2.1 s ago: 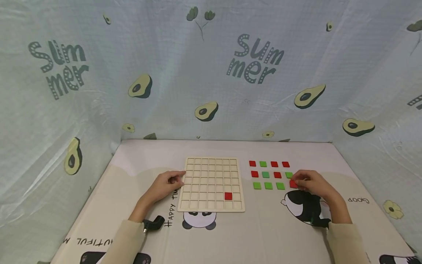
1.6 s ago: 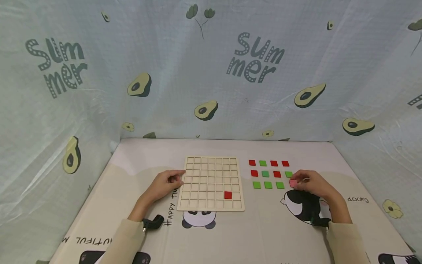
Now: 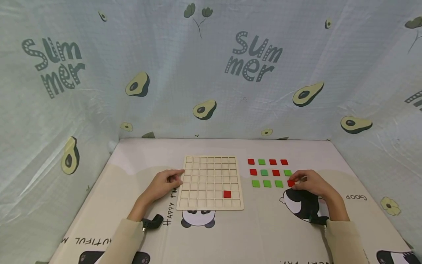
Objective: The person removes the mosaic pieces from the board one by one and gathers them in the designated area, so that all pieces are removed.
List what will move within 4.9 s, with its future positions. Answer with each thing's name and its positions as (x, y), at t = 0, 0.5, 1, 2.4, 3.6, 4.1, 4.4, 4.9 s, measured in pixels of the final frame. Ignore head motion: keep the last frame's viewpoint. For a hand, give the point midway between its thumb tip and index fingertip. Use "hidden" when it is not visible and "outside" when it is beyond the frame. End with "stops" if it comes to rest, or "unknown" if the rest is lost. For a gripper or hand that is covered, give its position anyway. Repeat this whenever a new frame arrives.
right hand: (288, 184) (288, 184) (288, 184) (270, 178) (248, 181) (231, 184) (226, 189) (224, 194)

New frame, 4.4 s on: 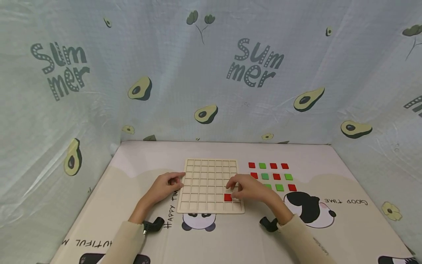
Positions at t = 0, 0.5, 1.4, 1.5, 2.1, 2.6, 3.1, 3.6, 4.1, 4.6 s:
red square mosaic tile: (228, 197) (228, 198) (227, 197) (227, 197) (230, 196) (250, 189) (262, 192) (261, 197) stops
right hand: (227, 193) (225, 198) (225, 198) (225, 197) (228, 193) (248, 188) (261, 190) (259, 195) (257, 198) (257, 200)

